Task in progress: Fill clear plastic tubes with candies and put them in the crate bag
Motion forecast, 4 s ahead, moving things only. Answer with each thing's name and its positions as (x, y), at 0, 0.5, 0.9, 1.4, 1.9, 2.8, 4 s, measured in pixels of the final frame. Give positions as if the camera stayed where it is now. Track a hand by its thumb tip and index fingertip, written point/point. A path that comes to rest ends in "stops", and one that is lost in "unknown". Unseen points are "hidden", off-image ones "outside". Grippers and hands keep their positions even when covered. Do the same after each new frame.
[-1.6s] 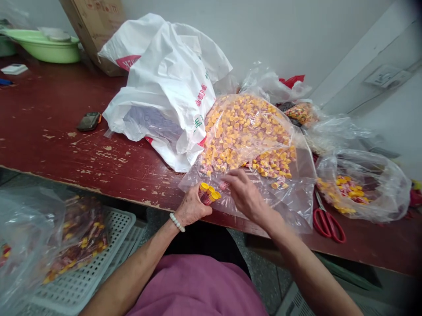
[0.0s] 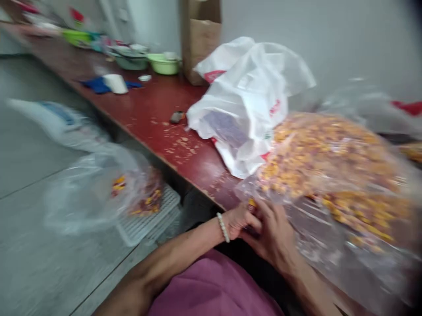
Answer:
bunch of clear plastic tubes: (253, 211) (121, 168) (117, 177) (113, 186) stops
bunch of clear plastic tubes: hidden hidden hidden hidden hidden (178, 139) (209, 160)
left hand: (263, 232)/(264, 224) (135, 165)/(129, 164) unknown
right hand: (239, 227)/(253, 198) (245, 212)/(244, 195) (243, 203)/(239, 193) (230, 145)/(226, 140) (201, 126)/(208, 116) (198, 133)/(193, 135) (199, 166)/(211, 149)

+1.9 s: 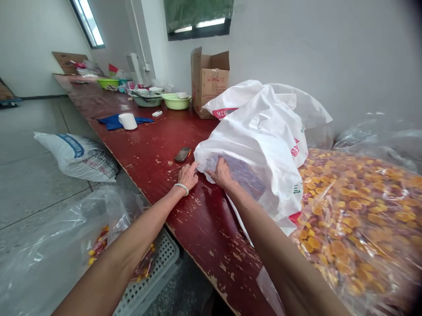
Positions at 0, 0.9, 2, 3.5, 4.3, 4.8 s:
bunch of clear plastic tubes: hidden (183, 189) (221, 227) outside (303, 269) outside
left hand: (194, 175)/(199, 164) (181, 194)/(183, 186) (226, 248)/(224, 210) outside (329, 295)/(311, 263) outside
right hand: (210, 171)/(219, 159) (206, 179)/(200, 180) (208, 241)/(224, 207) outside/(347, 302) (354, 302)/(344, 285) outside

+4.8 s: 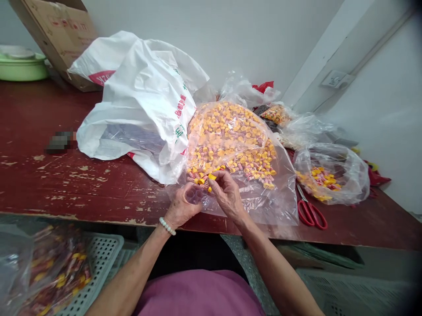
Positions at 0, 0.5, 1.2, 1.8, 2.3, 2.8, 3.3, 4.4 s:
bunch of clear plastic tubes: (194, 194) (188, 194) (191, 195) (200, 202) (188, 196) (196, 199) (190, 196) (195, 198)
yellow-capped candy: (212, 178) (196, 191) (197, 192) hidden hidden hidden hidden hidden
yellow-capped candy: hidden hidden (215, 187) (198, 197) hidden hidden hidden hidden
left hand: (204, 200)/(202, 191) (200, 204)/(194, 191) (193, 203)/(193, 193) (196, 211)/(201, 202) (192, 205)/(190, 197) (195, 207)/(196, 199) (191, 208)/(191, 199) (195, 206)/(195, 199)
right hand: (213, 181)/(212, 177) (207, 202)/(203, 188) (212, 189)/(212, 187) (214, 202)/(199, 197) (211, 180)/(212, 178) (201, 199)/(196, 190) (212, 189)/(201, 186) (195, 203)/(188, 194)

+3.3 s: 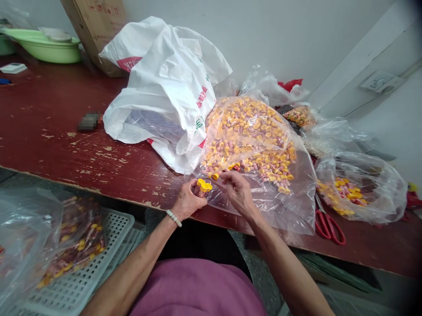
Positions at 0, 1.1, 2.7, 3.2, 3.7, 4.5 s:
bunch of clear plastic tubes: (201, 188) (206, 191) hidden outside stops
right hand: (227, 184)/(217, 179) (211, 195)/(205, 185) (169, 213)/(165, 204) (160, 179)/(149, 173) (174, 132)/(171, 120) (165, 143)/(162, 140)

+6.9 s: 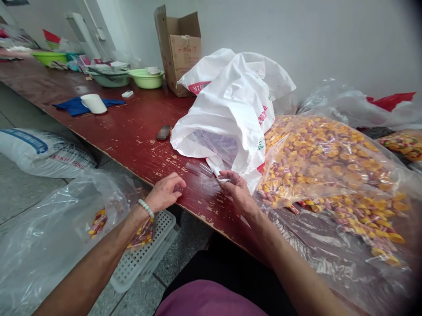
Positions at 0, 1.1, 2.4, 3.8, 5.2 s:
bunch of clear plastic tubes: (178, 187) (196, 168) (211, 188) (277, 257) (264, 233)
left hand: (178, 193)/(183, 190) (192, 172)/(195, 169) (224, 198)/(216, 179) (285, 279)/(292, 252) (267, 253)/(274, 231)
right hand: (222, 182)/(219, 174) (202, 169)/(202, 167) (247, 222)/(255, 196) (300, 269)/(286, 247) (297, 258)/(275, 239)

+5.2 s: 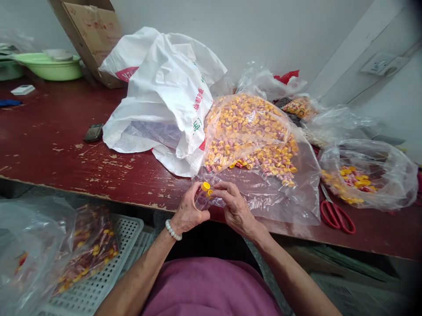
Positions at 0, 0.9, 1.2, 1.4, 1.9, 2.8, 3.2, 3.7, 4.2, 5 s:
bunch of clear plastic tubes: (203, 197) (202, 196) (205, 198) (203, 196) (194, 192) (201, 192) (195, 192) (203, 194) (195, 197) outside
yellow-capped candy: hidden (224, 176) (207, 195) hidden hidden hidden hidden hidden hidden hidden
left hand: (207, 210)/(210, 192) (208, 208)/(207, 188) (210, 211)/(213, 191) (213, 211)/(210, 191) (198, 203)/(198, 186) (204, 207)/(204, 188) (200, 205)/(198, 185) (208, 205)/(206, 189) (203, 213)/(201, 195) (6, 249)/outside
right hand: (228, 205)/(208, 196) (224, 176)/(223, 174) (216, 194)/(212, 192) (209, 205)/(203, 200) (223, 176)/(222, 173) (226, 194)/(214, 188) (232, 164)/(232, 163) (212, 200)/(208, 183) (197, 218)/(203, 179) (162, 228)/(156, 207)

